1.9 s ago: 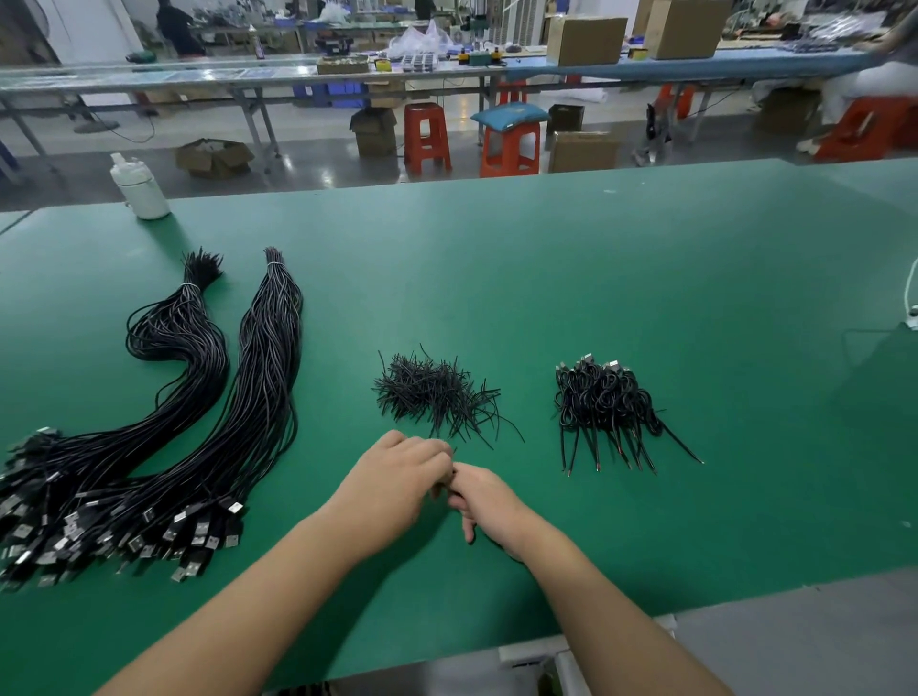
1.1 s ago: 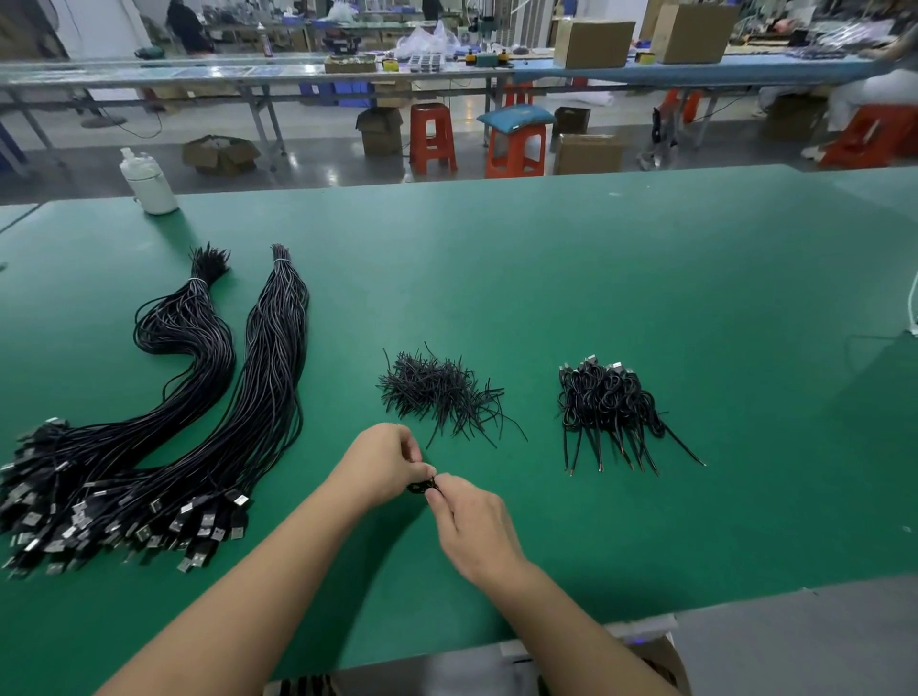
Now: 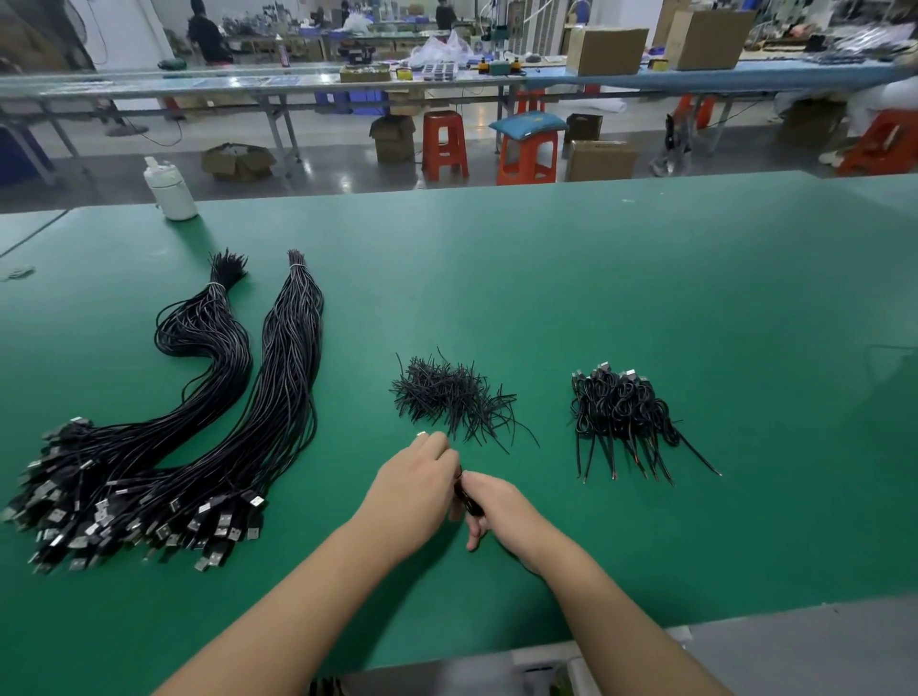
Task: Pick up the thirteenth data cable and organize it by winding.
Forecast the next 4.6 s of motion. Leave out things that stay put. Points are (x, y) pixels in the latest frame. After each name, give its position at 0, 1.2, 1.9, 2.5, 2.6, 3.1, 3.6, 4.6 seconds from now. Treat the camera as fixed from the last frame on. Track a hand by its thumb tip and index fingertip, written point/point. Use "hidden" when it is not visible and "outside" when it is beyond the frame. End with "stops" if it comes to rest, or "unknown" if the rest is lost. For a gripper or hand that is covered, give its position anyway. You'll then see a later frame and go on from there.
black USB data cable: (468, 499) (479, 478) (475, 486) (472, 470) (469, 459) (468, 458) (457, 441) (462, 467)
left hand: (456, 494)/(448, 485) (467, 471)/(462, 467) (456, 490)/(456, 482) (454, 462)/(449, 460) (451, 471)/(446, 466) (443, 452)/(443, 447) (441, 439)/(442, 444) (423, 464)/(435, 467)
right hand: (464, 479)/(457, 513) (478, 466)/(460, 471) (469, 473)/(457, 480) (460, 485)/(457, 467) (463, 469)/(461, 461) (461, 431)/(455, 428) (460, 430)/(452, 437) (455, 441)/(453, 442)

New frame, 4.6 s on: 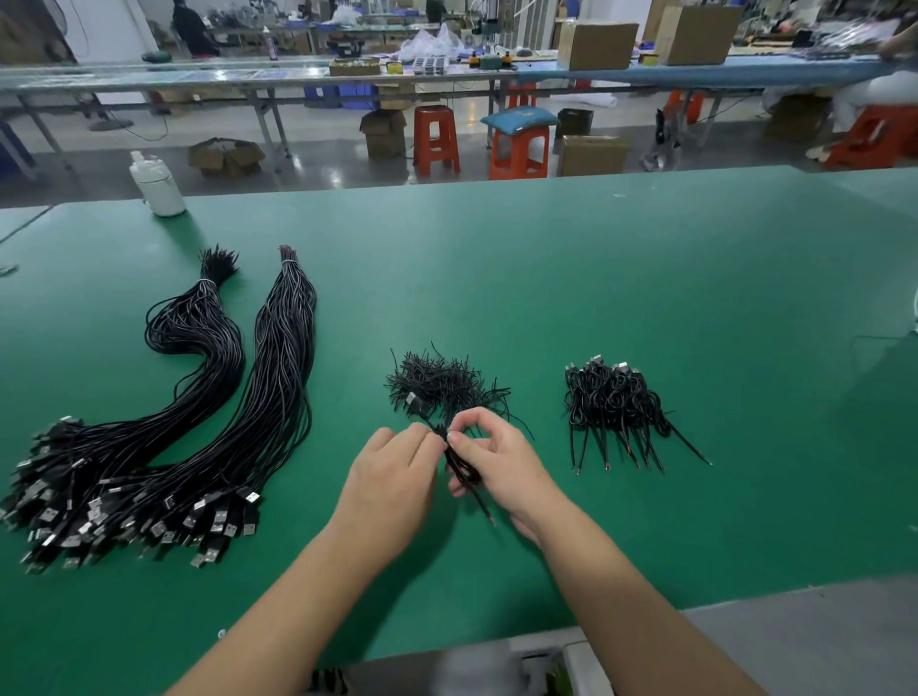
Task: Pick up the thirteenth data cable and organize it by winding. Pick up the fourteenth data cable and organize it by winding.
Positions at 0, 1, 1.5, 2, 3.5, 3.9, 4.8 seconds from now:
left hand: (418, 457)/(431, 460) (431, 448)/(433, 446) (430, 452)/(433, 450) (436, 451)/(439, 452) (348, 468)/(344, 464) (321, 468)/(314, 454) (310, 445)/(319, 432)
right hand: (450, 433)/(449, 435) (458, 438)/(440, 433) (450, 436)/(438, 445) (443, 447)/(430, 465) (501, 406)/(504, 402) (493, 452)/(495, 446) (487, 449)/(492, 452)

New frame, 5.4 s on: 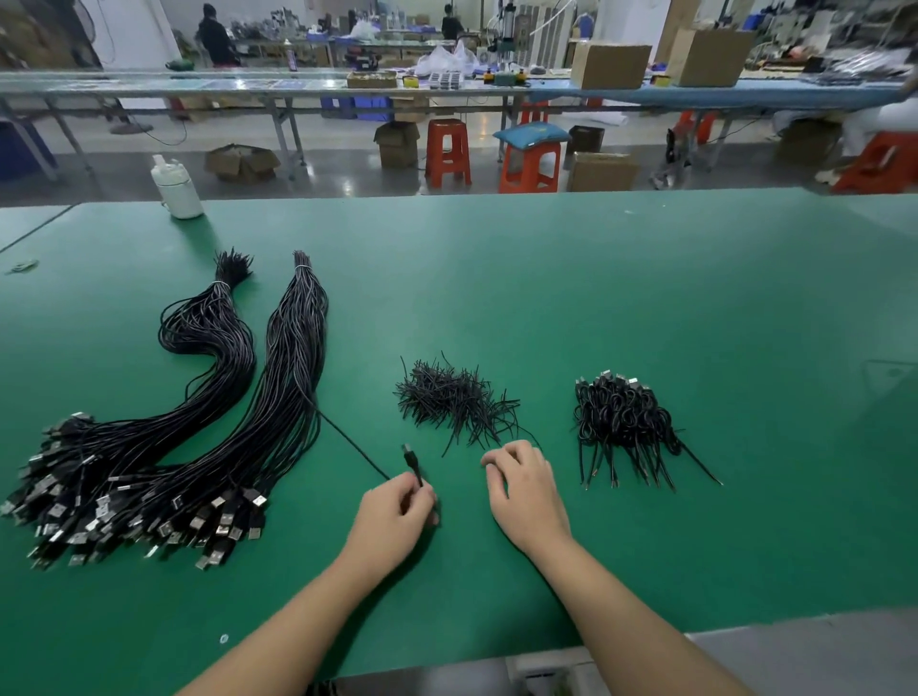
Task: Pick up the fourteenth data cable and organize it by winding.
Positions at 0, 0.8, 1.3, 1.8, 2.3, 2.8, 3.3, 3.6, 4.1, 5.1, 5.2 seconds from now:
black USB data cable: (384, 474) (401, 446) (417, 483) (421, 480) (415, 461) (436, 462) (453, 476) (431, 448) (474, 462) (459, 440) (455, 444)
left hand: (429, 487)/(423, 513) (459, 445)/(471, 439) (447, 427)/(481, 417) (425, 422)/(473, 424) (369, 371)/(415, 366) (431, 427)/(456, 431) (454, 476)/(453, 518) (399, 391)/(437, 390) (467, 468)/(442, 508) (469, 400)/(493, 424) (466, 396)/(485, 427)
right hand: (491, 465)/(485, 464) (459, 459)/(449, 467) (449, 454)/(435, 467) (427, 455)/(420, 486) (431, 463)/(455, 508) (457, 447)/(468, 481) (460, 451)/(472, 487) (445, 464)/(460, 504) (463, 436)/(472, 468) (470, 461)/(461, 481) (461, 467)/(458, 480)

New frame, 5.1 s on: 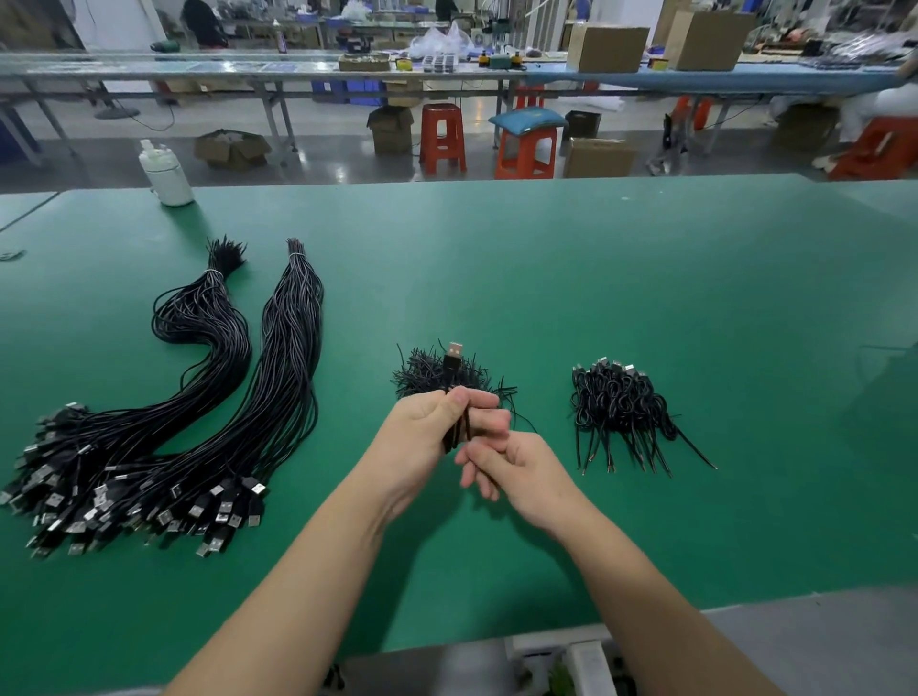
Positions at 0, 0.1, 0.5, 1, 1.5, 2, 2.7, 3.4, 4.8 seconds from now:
black USB data cable: (458, 426) (453, 430) (462, 451) (460, 449) (453, 445) (499, 431) (467, 445) (481, 453) (461, 474)
left hand: (467, 387)/(491, 410) (464, 383)/(483, 413) (479, 413)/(499, 441) (485, 453)/(464, 458) (460, 456)/(444, 463) (448, 426)/(433, 425) (451, 457)/(464, 464) (447, 460)/(472, 457) (456, 448)/(458, 455)
right hand: (468, 447)/(459, 466) (460, 453)/(456, 466) (448, 476)/(456, 431) (476, 472)/(465, 485) (457, 468)/(451, 480) (498, 444)/(499, 469) (474, 454)/(464, 471) (478, 458)/(478, 476) (462, 468)/(467, 483)

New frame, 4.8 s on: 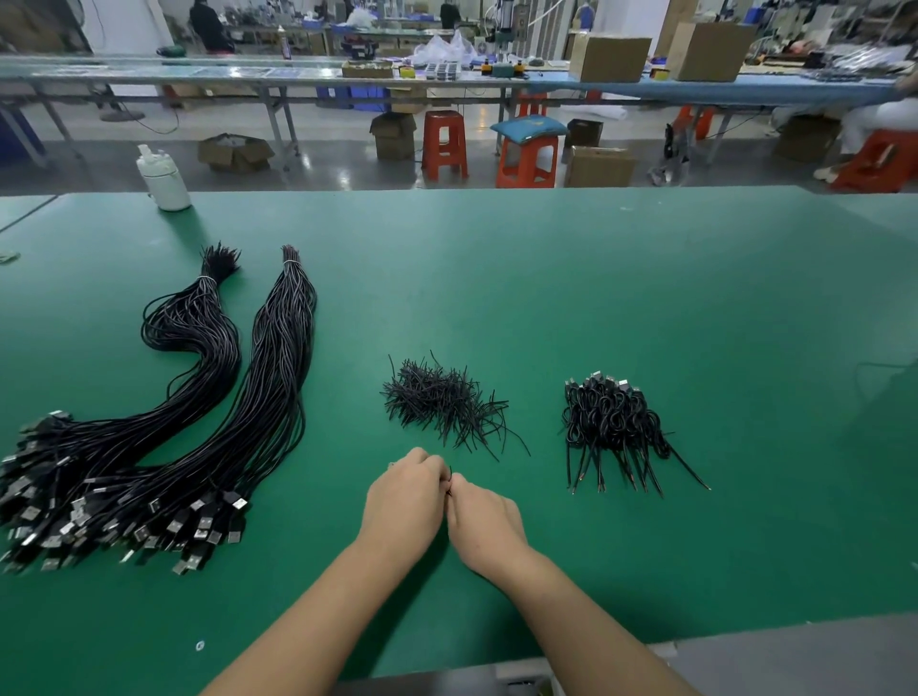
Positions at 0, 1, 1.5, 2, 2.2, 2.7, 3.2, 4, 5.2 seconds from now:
black USB data cable: (448, 492) (476, 485) (477, 487) (477, 489) (477, 493) (466, 486) (456, 470) (462, 475) (446, 475)
black twist tie: hidden hidden hidden hidden hidden (447, 479) (433, 454) hidden (439, 465)
left hand: (442, 466)/(444, 473) (468, 474)/(464, 477) (467, 483)/(462, 482) (463, 483)/(460, 485) (462, 492)/(460, 490) (442, 486)/(440, 490) (431, 460)/(426, 465) (435, 476)/(437, 476) (432, 461)/(426, 470)
right hand: (448, 486)/(453, 502) (472, 478)/(460, 481) (479, 474)/(463, 484) (473, 483)/(461, 492) (472, 485)/(460, 496) (453, 496)/(442, 467) (441, 442)/(449, 445) (455, 450)/(463, 447) (459, 480)/(451, 443)

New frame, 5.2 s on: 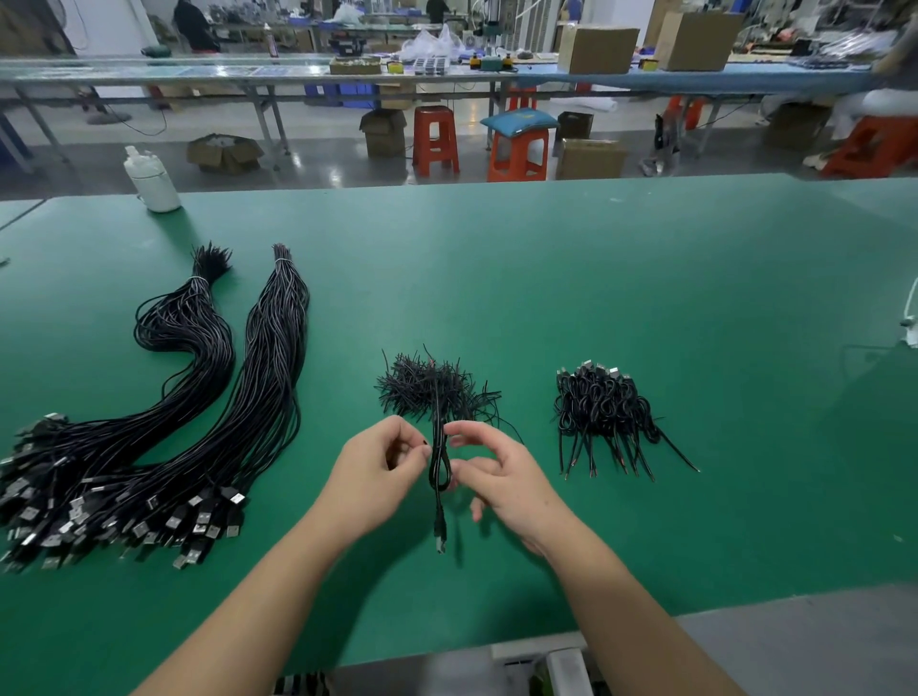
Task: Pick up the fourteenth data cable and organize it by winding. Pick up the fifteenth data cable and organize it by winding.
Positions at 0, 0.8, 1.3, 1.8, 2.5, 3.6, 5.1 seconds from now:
black USB data cable: (439, 462) (444, 471) (454, 468) (452, 459) (540, 403) (548, 411) (548, 411)
left hand: (425, 449)/(419, 458) (439, 459)/(438, 464) (416, 468)/(432, 465) (441, 451)/(419, 444) (350, 463)/(347, 467) (336, 473)/(332, 462) (354, 447)/(353, 441)
right hand: (451, 467)/(443, 432) (456, 463)/(432, 432) (451, 442)/(434, 475) (451, 448)/(427, 466) (539, 401)/(547, 408) (477, 453)/(482, 457) (476, 464)/(477, 468)

